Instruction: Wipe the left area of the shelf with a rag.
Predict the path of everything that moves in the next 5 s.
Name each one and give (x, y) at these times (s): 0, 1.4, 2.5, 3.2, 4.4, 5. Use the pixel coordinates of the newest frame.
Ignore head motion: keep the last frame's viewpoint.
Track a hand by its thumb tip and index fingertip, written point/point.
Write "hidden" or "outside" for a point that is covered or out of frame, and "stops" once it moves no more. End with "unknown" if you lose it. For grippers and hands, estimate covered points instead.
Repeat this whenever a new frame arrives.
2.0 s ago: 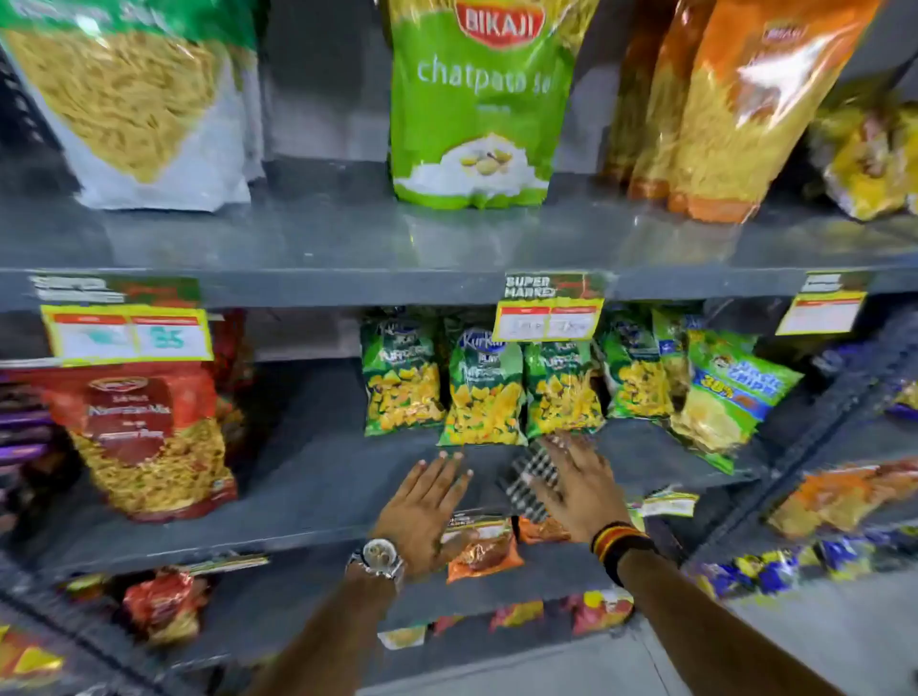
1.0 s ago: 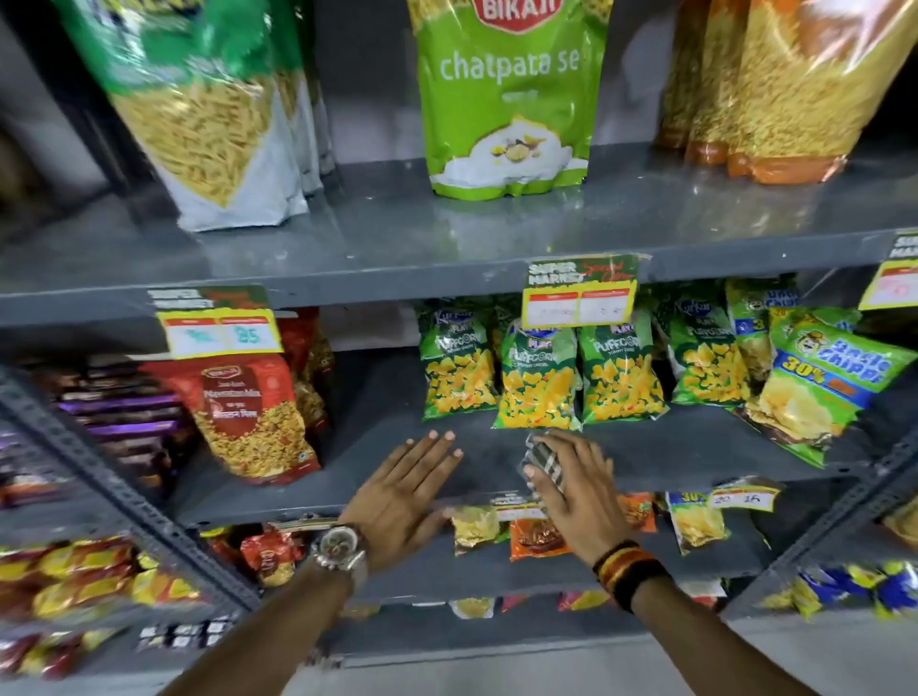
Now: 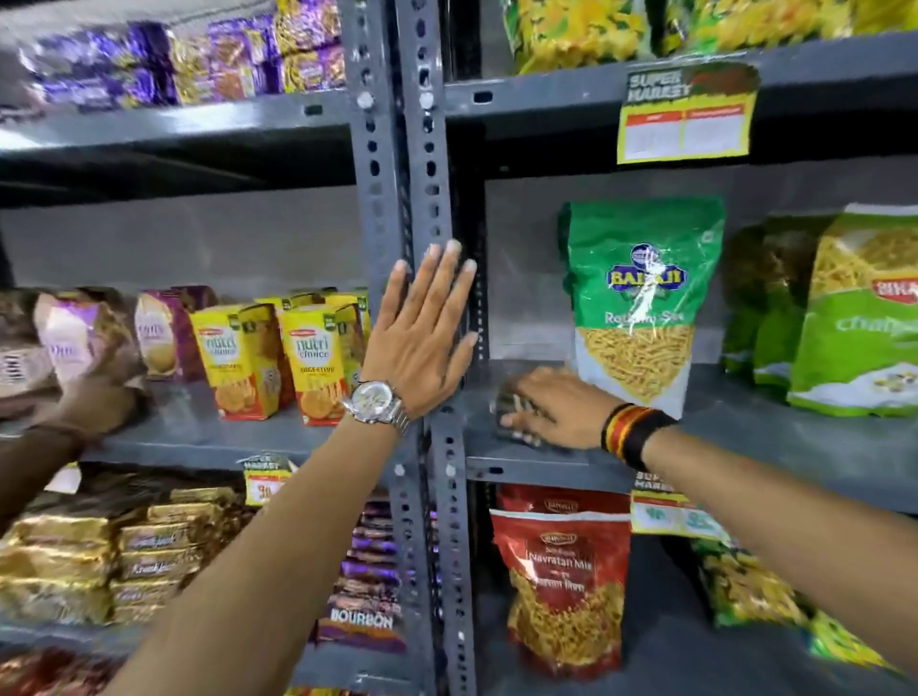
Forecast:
checkered cloth rag: (516, 413) (498, 351) (500, 415) (530, 407) (549, 423) (528, 402)
left hand: (470, 327)/(461, 261) (474, 304)/(466, 234) (469, 305)/(467, 236) (470, 303)/(470, 235) (475, 332)/(468, 264) (469, 331)/(467, 263)
right hand: (506, 417)/(513, 396) (506, 354)/(496, 340) (492, 413)/(471, 408) (547, 400)/(519, 398) (561, 415)/(533, 407) (542, 399)/(516, 391)

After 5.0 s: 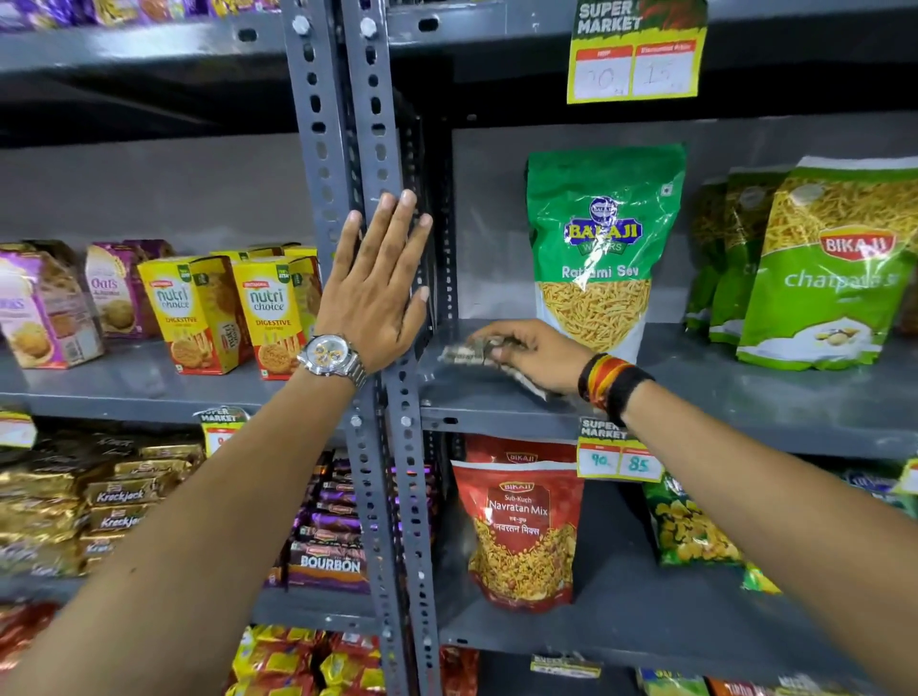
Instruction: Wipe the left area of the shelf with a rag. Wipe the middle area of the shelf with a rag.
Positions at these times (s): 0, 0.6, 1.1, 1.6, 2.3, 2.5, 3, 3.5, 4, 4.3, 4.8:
checkered cloth rag: (482, 354) (463, 391) (587, 368) (687, 388) (706, 332) (670, 322) (632, 319) (653, 341) (699, 363) (745, 417) (753, 408)
left hand: (421, 282)/(416, 211) (426, 282)/(421, 214) (562, 414)/(524, 354) (565, 425)/(527, 370) (644, 434)/(631, 381) (650, 426)/(637, 380) (638, 429)/(630, 383) (647, 429)/(637, 382) (655, 427)/(638, 382) stops
right hand: (496, 351)/(471, 344) (470, 382)/(447, 379) (601, 360)/(572, 356) (698, 383)/(667, 376) (726, 334)/(698, 327) (694, 324)/(668, 314) (641, 324)/(630, 312) (664, 340)/(637, 339) (714, 359)/(683, 355) (765, 407)/(729, 403) (768, 399)/(732, 395)

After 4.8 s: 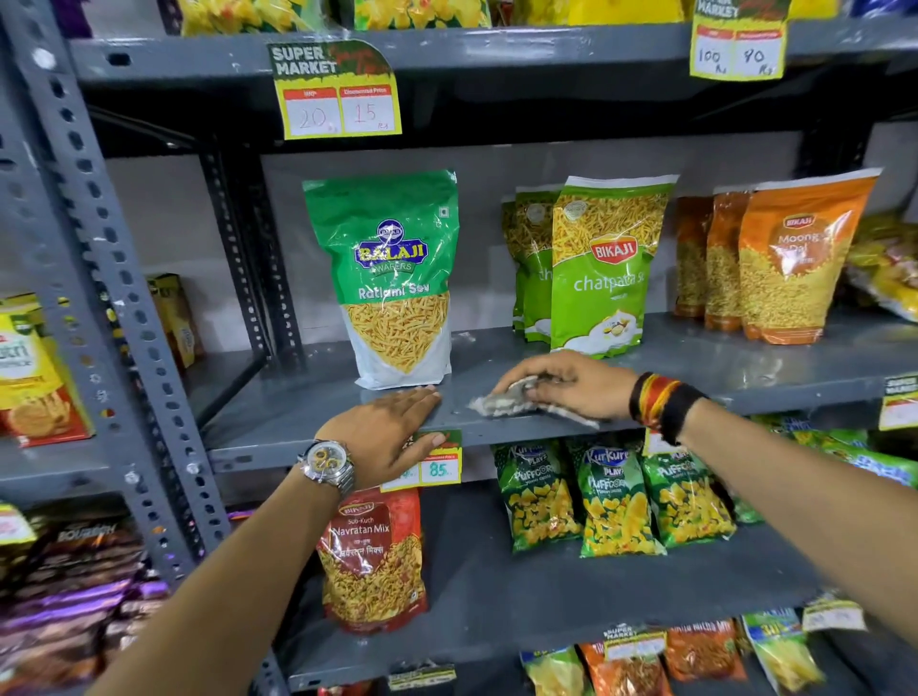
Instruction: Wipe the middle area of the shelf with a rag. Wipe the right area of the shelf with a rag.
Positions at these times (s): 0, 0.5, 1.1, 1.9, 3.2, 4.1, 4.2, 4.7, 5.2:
checkered cloth rag: (516, 402) (572, 390) (574, 357) (610, 363) (717, 344) (656, 305) (650, 305) (627, 314) (685, 341)
left hand: (440, 433)/(436, 390) (452, 431)/(439, 390) (540, 424)/(514, 382) (541, 425)/(518, 381) (659, 405)/(599, 372) (700, 398)/(648, 363) (697, 400)/(646, 364) (683, 406)/(642, 375) (697, 402)/(647, 367)
right hand: (527, 393)/(500, 392) (585, 382)/(556, 382) (591, 351)/(565, 349) (625, 362)/(597, 362) (726, 342)/(702, 340) (672, 305)/(649, 300) (667, 305)/(646, 302) (640, 318)/(623, 314) (697, 335)/(668, 337)

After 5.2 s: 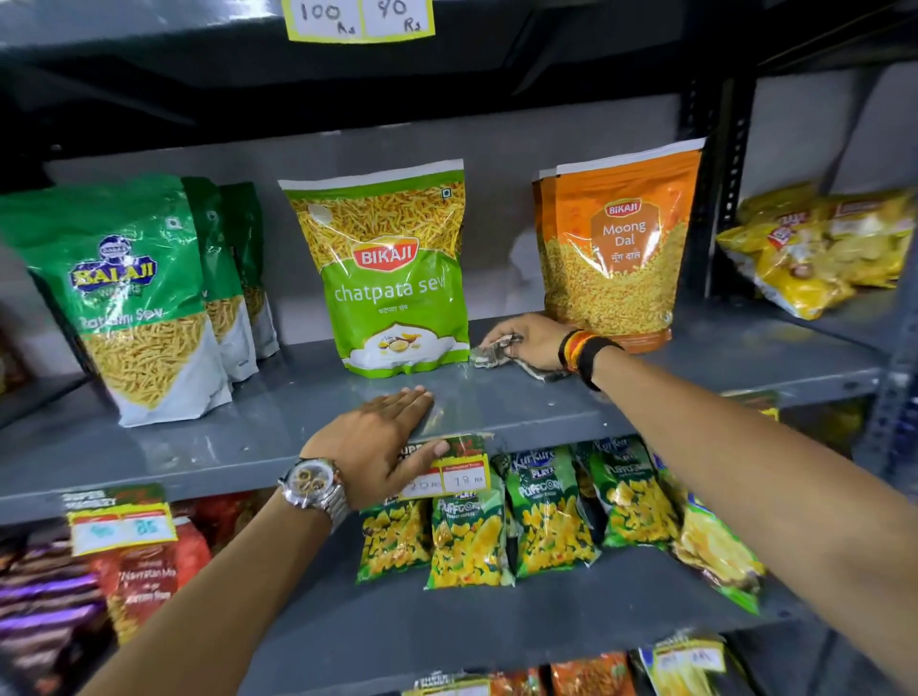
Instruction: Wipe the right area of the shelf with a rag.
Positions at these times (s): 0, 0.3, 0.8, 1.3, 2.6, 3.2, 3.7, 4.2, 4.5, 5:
checkered cloth rag: (502, 353) (513, 348) (531, 359) (635, 322) (760, 332) (710, 286) (654, 297) (703, 320) (733, 333) (745, 338)
left hand: (443, 441)/(426, 392) (444, 440)/(427, 394) (442, 440)/(429, 393) (476, 434)/(450, 383) (592, 414)/(537, 374) (676, 397)/(614, 347) (667, 397)/(610, 350) (679, 401)/(613, 351) (661, 401)/(607, 354) (667, 404)/(607, 354)
right hand: (515, 347)/(485, 349) (532, 335)/(499, 337) (547, 349)/(514, 349) (653, 322)/(617, 316) (782, 331)/(741, 327) (736, 279)/(710, 278) (666, 295)/(642, 296) (711, 321)/(684, 316) (749, 327)/(714, 326) (767, 332)/(733, 334)

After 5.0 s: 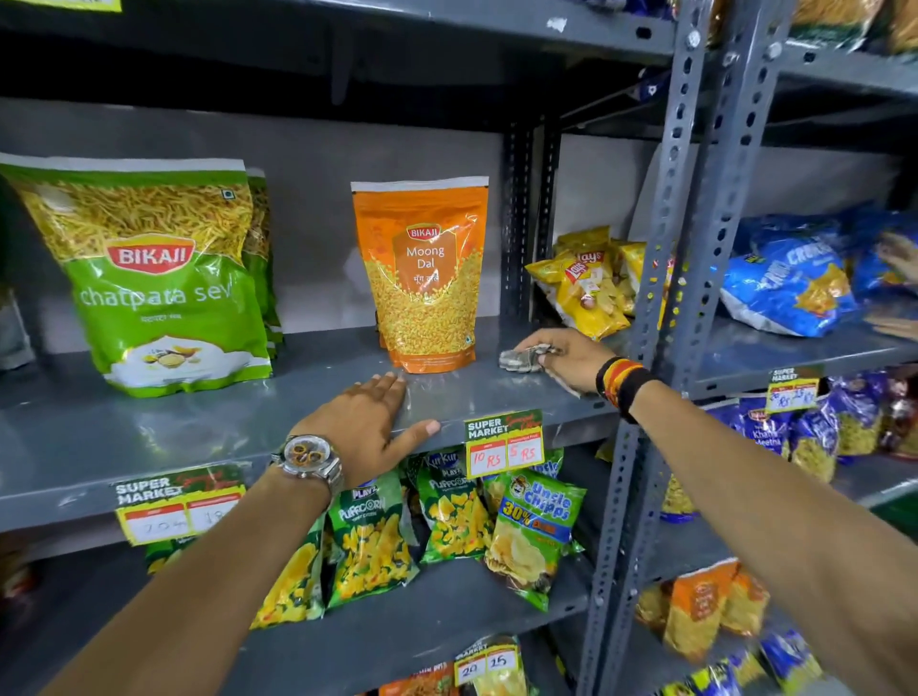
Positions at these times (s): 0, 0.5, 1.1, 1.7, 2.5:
checkered cloth rag: (528, 360) (500, 375) (501, 347) (519, 474) (430, 605)
left hand: (432, 425)/(402, 373) (432, 424)/(402, 372) (432, 423)/(404, 372) (437, 445)/(405, 387) (372, 687)/(337, 644)
right hand: (544, 356)/(519, 356) (520, 367)/(491, 367) (510, 351)/(482, 344) (539, 473)/(503, 460) (416, 638)/(413, 584)

